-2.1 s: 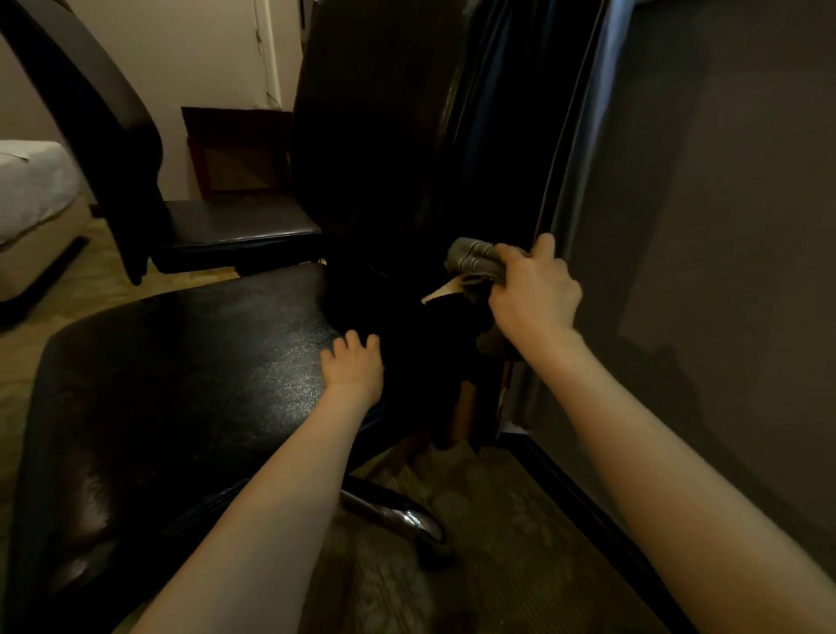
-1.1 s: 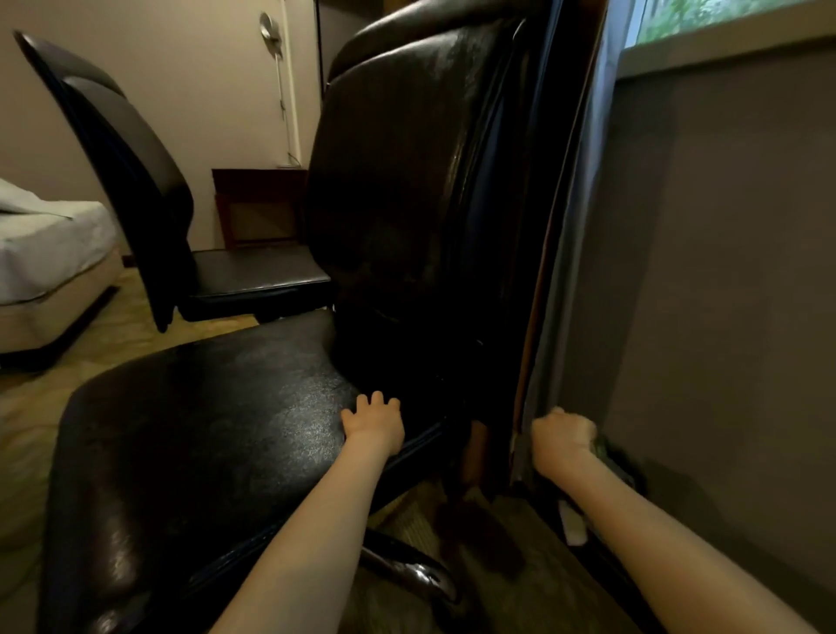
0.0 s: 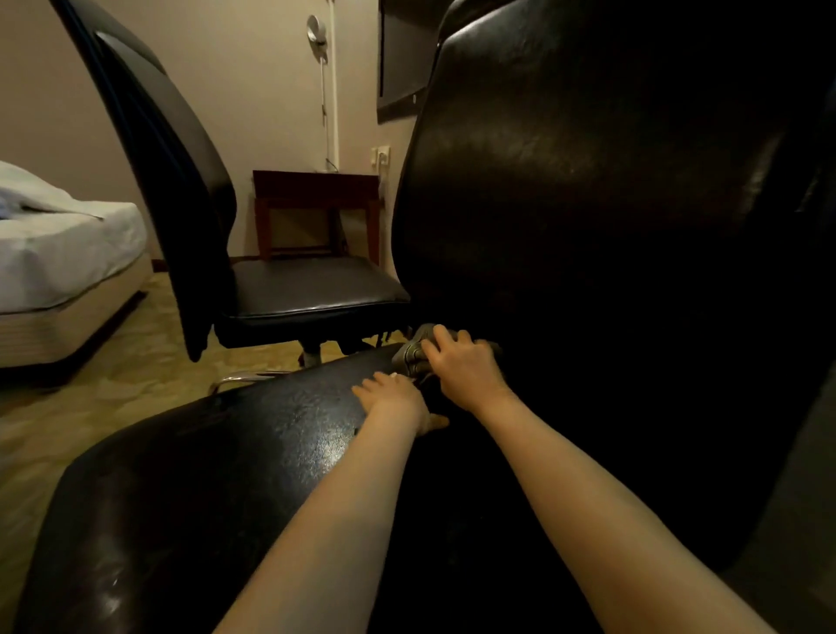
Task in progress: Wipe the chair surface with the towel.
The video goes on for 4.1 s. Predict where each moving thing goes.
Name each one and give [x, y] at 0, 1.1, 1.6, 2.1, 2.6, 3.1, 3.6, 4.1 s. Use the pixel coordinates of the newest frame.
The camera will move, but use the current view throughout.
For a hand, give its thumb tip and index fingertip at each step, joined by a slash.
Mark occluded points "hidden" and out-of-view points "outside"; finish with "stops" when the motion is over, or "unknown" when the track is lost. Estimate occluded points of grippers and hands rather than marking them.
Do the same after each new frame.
grey striped towel: [423, 352] [519, 394] [708, 526] [727, 312] [684, 470] [732, 340] [703, 419] outside
left hand: [443, 417]/[394, 379] [446, 416]/[393, 399] [473, 449]/[440, 448] [653, 302]/[635, 235] [591, 452]/[587, 429] [756, 357]/[661, 298] [688, 445]/[660, 394] [660, 511]/[674, 528]
right hand: [447, 367]/[436, 348] [527, 383]/[517, 364] [658, 465]/[659, 464] outside/[796, 229] [650, 428]/[618, 420] [783, 384]/[763, 323] [744, 463]/[714, 392] outside/[835, 550]

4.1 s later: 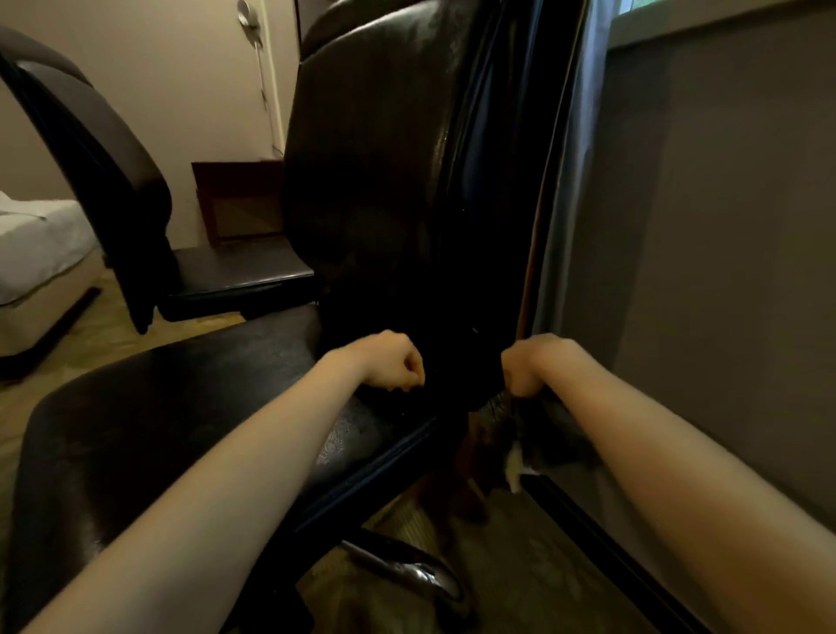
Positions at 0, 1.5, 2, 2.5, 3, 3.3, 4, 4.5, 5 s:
grey striped towel: [525, 416] [528, 290] [574, 13] outside outside outside outside hidden hidden
black leather swivel chair: [327, 346] [327, 346] [327, 346] [381, 323] [405, 340] [375, 383] [361, 397] [322, 412] [315, 420]
left hand: [414, 374]/[426, 384] [433, 111]/[451, 131] outside outside outside outside unknown
right hand: [518, 385]/[519, 388] [541, 263]/[535, 269] outside outside outside outside outside unknown

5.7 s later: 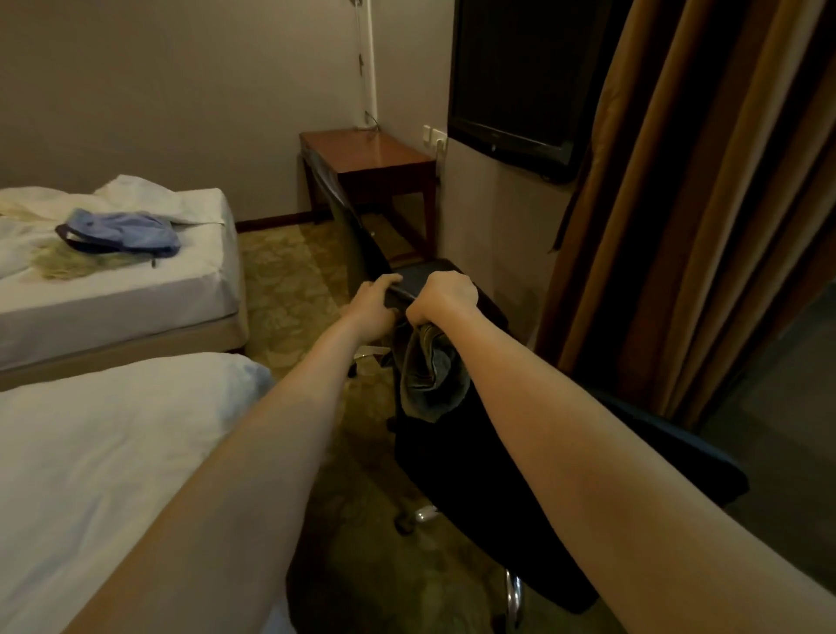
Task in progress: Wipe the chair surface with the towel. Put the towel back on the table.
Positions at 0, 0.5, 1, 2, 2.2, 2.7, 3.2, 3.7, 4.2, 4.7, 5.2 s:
grey striped towel: [432, 366] [396, 326] [360, 293] [275, 208] [277, 200] [264, 171] [255, 152] [265, 123] [257, 128] [248, 118] [268, 112]
black leather swivel chair: [529, 464] [453, 439] [432, 417] hidden hidden hidden hidden hidden hidden hidden hidden
left hand: [396, 313]/[403, 280] [377, 321]/[382, 286] [346, 287]/[342, 239] [264, 192]/[254, 171] [266, 183]/[257, 168] [252, 147]/[247, 153] [246, 138]/[251, 143] [254, 115]/[257, 123] [252, 112]/[255, 118] [242, 102]/[248, 106] [259, 105]/[262, 107]
right hand: [414, 314]/[431, 305] [383, 275]/[405, 274] [349, 246]/[358, 246] [271, 191]/[275, 188] [273, 184]/[273, 180] [260, 158]/[268, 157] [252, 142]/[259, 140] [272, 119]/[266, 109] [260, 115]/[259, 117] [250, 108]/[251, 112] [267, 91]/[270, 91]

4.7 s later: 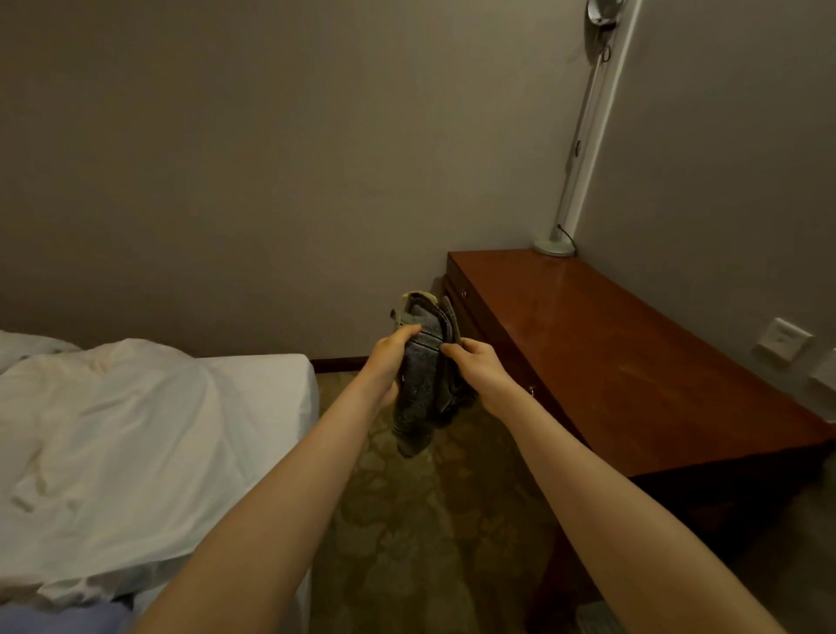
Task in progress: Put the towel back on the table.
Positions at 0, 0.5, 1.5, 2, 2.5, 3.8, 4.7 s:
grey striped towel: [426, 373] [454, 295] [432, 234] [449, 213] [462, 201] [463, 195] [452, 189]
left hand: [419, 325]/[432, 334] [434, 277]/[441, 283] [431, 203]/[430, 195] [451, 177]/[451, 177] [457, 162]/[464, 165] [443, 182]/[462, 194] [446, 170]/[438, 168]
right hand: [440, 345]/[435, 347] [462, 244]/[464, 239] [447, 201]/[444, 205] [474, 205]/[471, 196] [484, 172]/[483, 175] [475, 170]/[471, 172] [471, 173]/[478, 183]

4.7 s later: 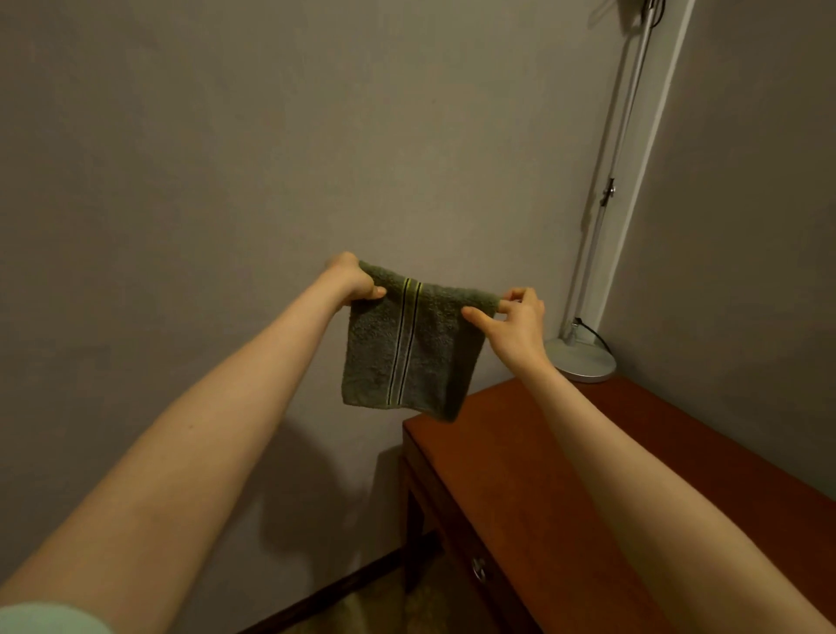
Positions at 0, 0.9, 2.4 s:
grey striped towel: [413, 344] [513, 324] [584, 367]
left hand: [385, 292]/[361, 281] [493, 290]/[485, 281] [586, 332]/[581, 328]
right hand: [465, 304]/[482, 323] [570, 293]/[565, 302] [618, 375]/[622, 370]

